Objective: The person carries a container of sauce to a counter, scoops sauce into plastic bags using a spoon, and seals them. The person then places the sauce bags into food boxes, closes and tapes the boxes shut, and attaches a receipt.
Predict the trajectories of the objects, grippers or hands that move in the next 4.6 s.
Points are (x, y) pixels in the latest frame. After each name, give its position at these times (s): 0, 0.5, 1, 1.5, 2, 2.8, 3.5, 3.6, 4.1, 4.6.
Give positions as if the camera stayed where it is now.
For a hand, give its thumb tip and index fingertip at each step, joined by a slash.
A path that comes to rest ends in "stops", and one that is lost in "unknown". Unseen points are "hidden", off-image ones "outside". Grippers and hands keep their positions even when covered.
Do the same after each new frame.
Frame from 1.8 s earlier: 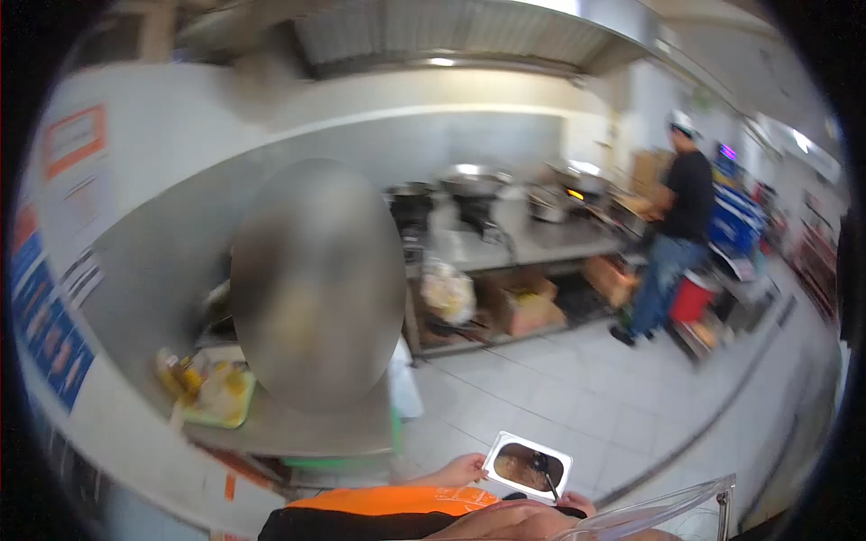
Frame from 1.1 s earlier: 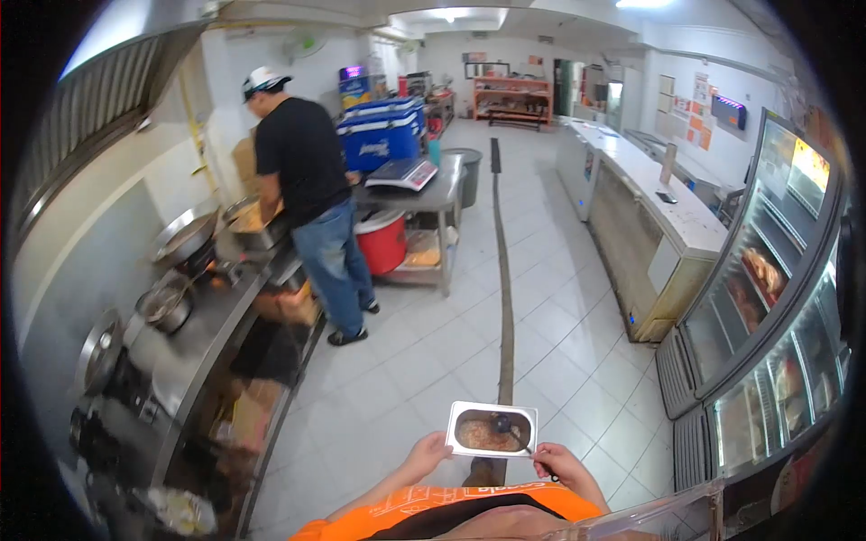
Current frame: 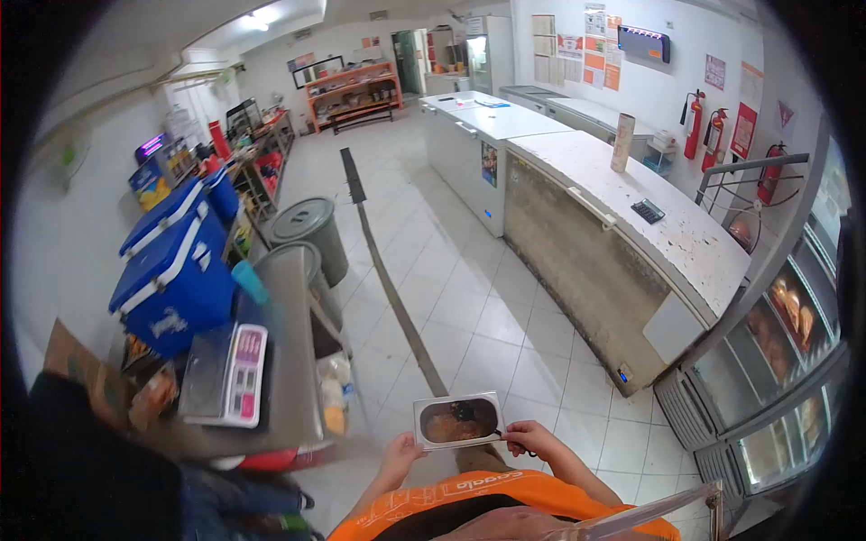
steel pan of reddish sauce: (457, 421) (391, 256) (374, 181) (352, 150) (333, 138) (315, 125) (316, 115) (314, 114) (302, 116) (303, 110)
black plastic ladle: (479, 421) (403, 252) (382, 178) (358, 146) (338, 135) (320, 122) (320, 113) (318, 112) (305, 113) (307, 108)
left hand: (420, 447)/(421, 440) (370, 278)/(369, 276) (357, 192)/(358, 193) (342, 160)/(341, 161) (324, 146)/(325, 147) (311, 130)/(311, 131) (310, 118)/(311, 119) (309, 117)/(309, 118) (298, 119)/(298, 120) (298, 113)/(299, 113)
right hand: (502, 437)/(508, 444) (421, 256)/(425, 261) (393, 180)/(394, 183) (367, 145)/(369, 147) (344, 133)/(346, 134) (325, 121)/(325, 122) (323, 113)/(323, 114) (321, 111)/(321, 112) (308, 113)/(309, 113) (308, 108)/(308, 108)

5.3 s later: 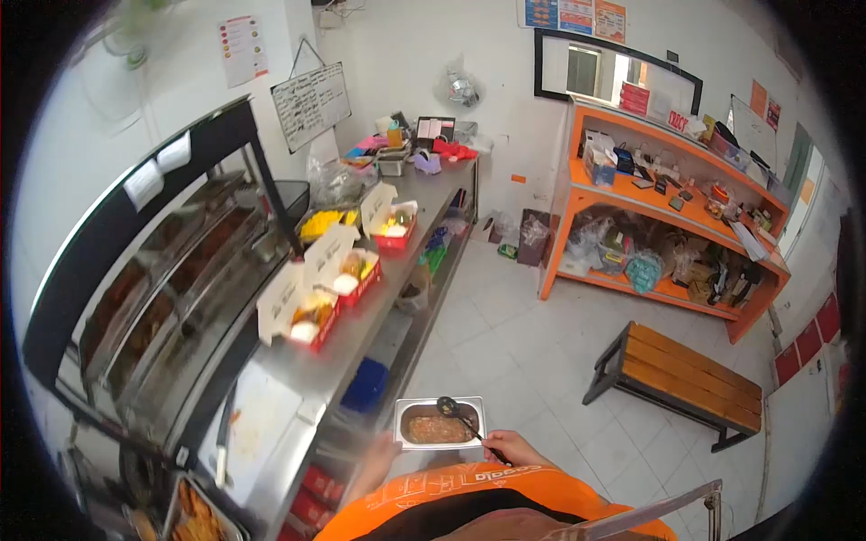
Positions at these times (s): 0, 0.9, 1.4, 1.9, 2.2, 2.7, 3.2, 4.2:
steel pan of reddish sauce: (440, 423) (471, 194) (427, 174) (414, 170) stops
black plastic ladle: (465, 422) (488, 198) (439, 175) (420, 172) (411, 172) (419, 172) (413, 171) (421, 169)
left hand: (395, 443)/(397, 436) (452, 206)/(452, 205) (411, 185)/(409, 187) (404, 185)/(401, 188) (430, 178)/(431, 182) stops
right hand: (484, 441)/(486, 448) (496, 200)/(497, 202) (448, 173)/(450, 175) (432, 165)/(431, 169) (423, 163)/(418, 167) (425, 161)/(424, 163) stops

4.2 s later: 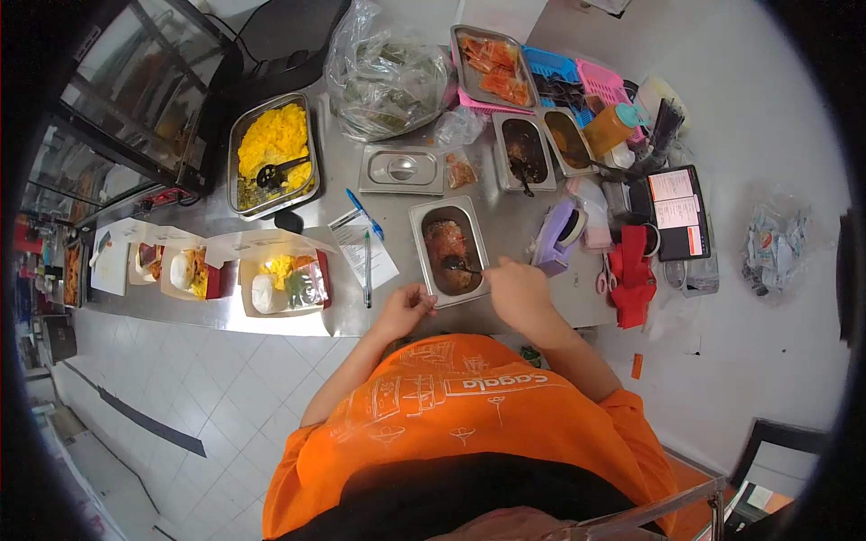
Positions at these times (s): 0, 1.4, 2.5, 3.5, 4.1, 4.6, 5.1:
steel pan of reddish sauce: (451, 252) (468, 150) stops
black plastic ladle: (465, 268) (486, 171) (480, 178) stops
pack of clear zip bags: (586, 192) (586, 192) (586, 207) (470, 282) (452, 266) (437, 229) (437, 229)
small clear zip bag: hidden hidden hidden hidden (501, 263) (497, 267) (485, 285)
left hand: (435, 298)/(428, 304) (446, 180)/(444, 180) (426, 303)/(425, 289) (500, 308)/(501, 259) (471, 290)/(453, 233) (475, 276)/(476, 256) (480, 291)/(472, 277)
right hand: (496, 283)/(490, 280) (512, 210)/(509, 190) (605, 200)/(604, 194) (515, 307)/(510, 292) (519, 273)/(520, 273) (500, 290)/(503, 276) (485, 298)/(486, 293)

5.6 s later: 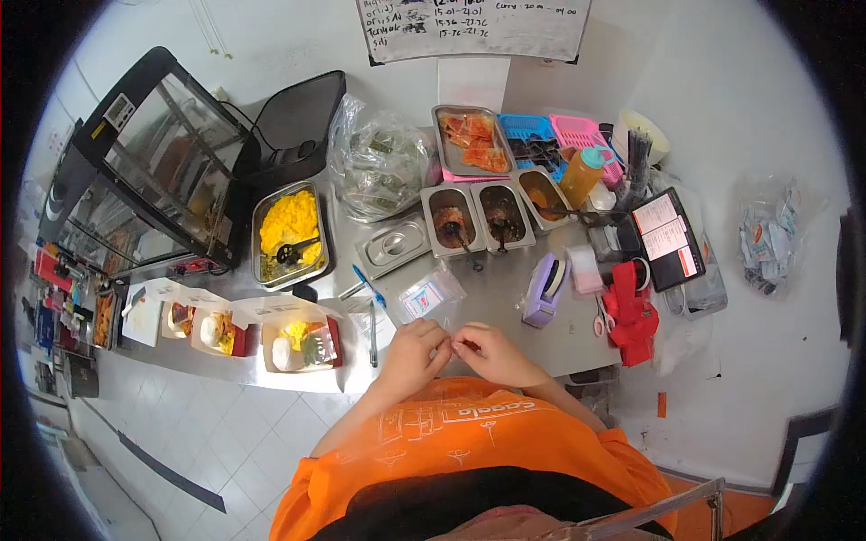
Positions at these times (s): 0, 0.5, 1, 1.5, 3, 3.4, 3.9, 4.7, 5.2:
black plastic ladle: (502, 235) (502, 235) (502, 235) (502, 213) (516, 220) (524, 214) (527, 214) (545, 198) (552, 150)
small clear zip bag: (451, 339) (451, 329) (451, 323) (422, 278) (511, 254) (509, 255) (511, 257) (492, 221) (503, 198)
left hand: (448, 346)/(444, 343) (436, 333)/(430, 339) (457, 342)/(456, 305) (441, 295)/(425, 260) (518, 250)/(513, 248) (515, 249)/(511, 246) (518, 253)/(513, 247) (505, 235)/(491, 207) (518, 212)/(499, 183)
right hand: (457, 348)/(461, 348) (468, 330)/(473, 328) (468, 330)/(461, 310) (511, 226)/(512, 215) (529, 211)/(524, 216) (542, 201)/(535, 205) (556, 203)/(548, 207) (586, 199)/(577, 201) (573, 150)/(569, 152)

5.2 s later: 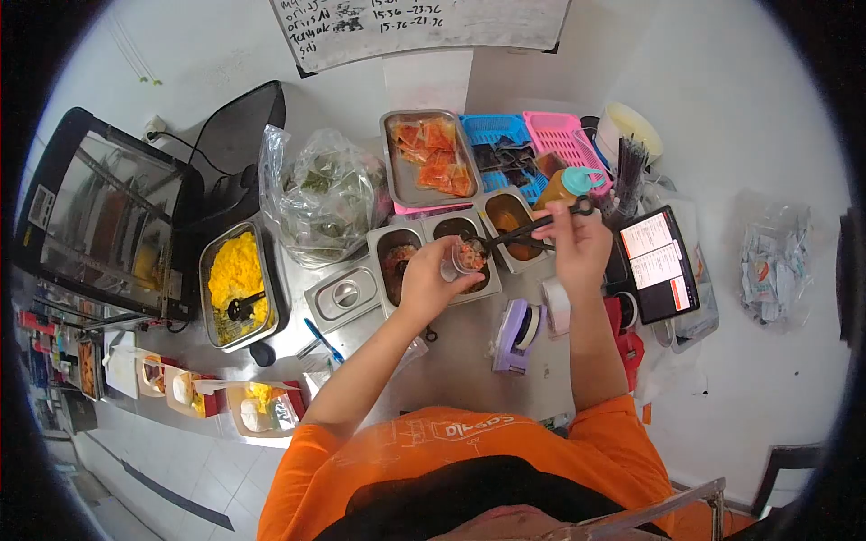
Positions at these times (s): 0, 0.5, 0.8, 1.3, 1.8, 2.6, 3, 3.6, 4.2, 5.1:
black plastic ladle: (403, 269) (403, 269) (403, 269) (403, 269) (403, 269) (424, 264) (414, 283) (418, 294) (436, 255) (438, 260)
black plastic ladle: (521, 233) (490, 253) (512, 234) (508, 252) (486, 264) (474, 294) stops
small clear zip bag: (460, 261) (450, 261) (446, 260) (385, 272) (355, 301) (352, 317) (358, 314) (373, 316) (358, 302) (387, 259)
left hand: (479, 278)/(454, 239) (474, 271)/(444, 238) (468, 269)/(438, 236) (353, 256)/(386, 237) (346, 289)/(354, 262) (365, 327)/(344, 294) (370, 327)/(349, 291) (384, 331)/(364, 295) (373, 314)/(346, 284) (398, 269)/(372, 241)
right hand: (554, 208)/(547, 208) (498, 261)/(503, 249) (551, 226)/(544, 220) (547, 247)/(540, 244) (505, 264)/(506, 253) (427, 267)/(427, 262) (417, 291)/(416, 289) (426, 295)/(422, 292) (461, 257)/(455, 258) (457, 280)/(453, 273)

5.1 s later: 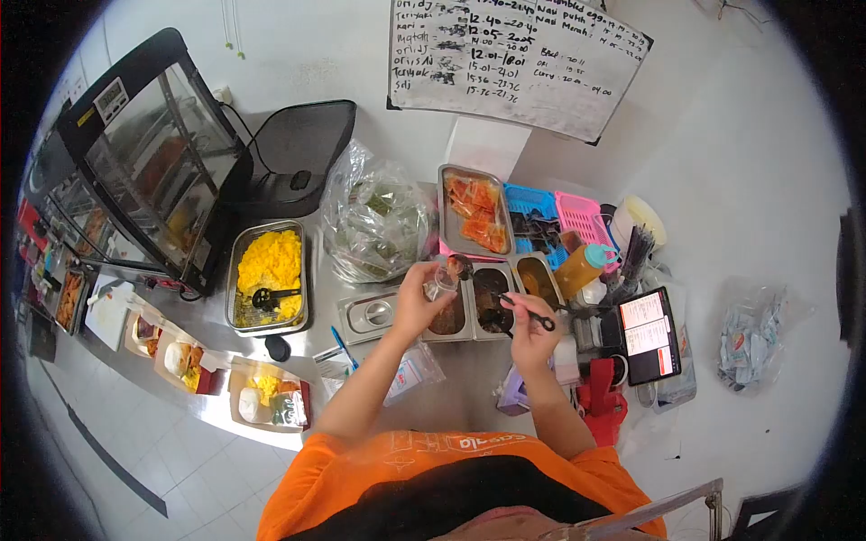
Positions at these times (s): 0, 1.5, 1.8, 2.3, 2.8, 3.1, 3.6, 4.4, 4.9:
black plastic ladle: (492, 292) hidden hidden (431, 330) stops
pack of clear zip bags: (411, 372) (411, 372) (411, 372) (411, 372) (411, 372) (411, 372) (426, 384) (440, 408) (438, 383)
small clear zip bag: (441, 285) (419, 377) (389, 398) (358, 446) (285, 408) stops
left hand: (453, 295)/(438, 266) (402, 383)/(403, 381) (376, 412)/(381, 412) (334, 450)/(338, 450) (291, 424)/(281, 415) (374, 425)/(369, 412) (426, 403)/(417, 366) (436, 425)/(439, 391) (439, 401)/(433, 372)
right hand: (519, 304)/(516, 298) (442, 369)/(435, 367) (413, 400)/(406, 396) (376, 436)/(372, 433) (432, 404)/(430, 399) (535, 370)/(535, 360) (471, 411)/(468, 405) (452, 411)/(455, 410) (478, 393)/(478, 391)

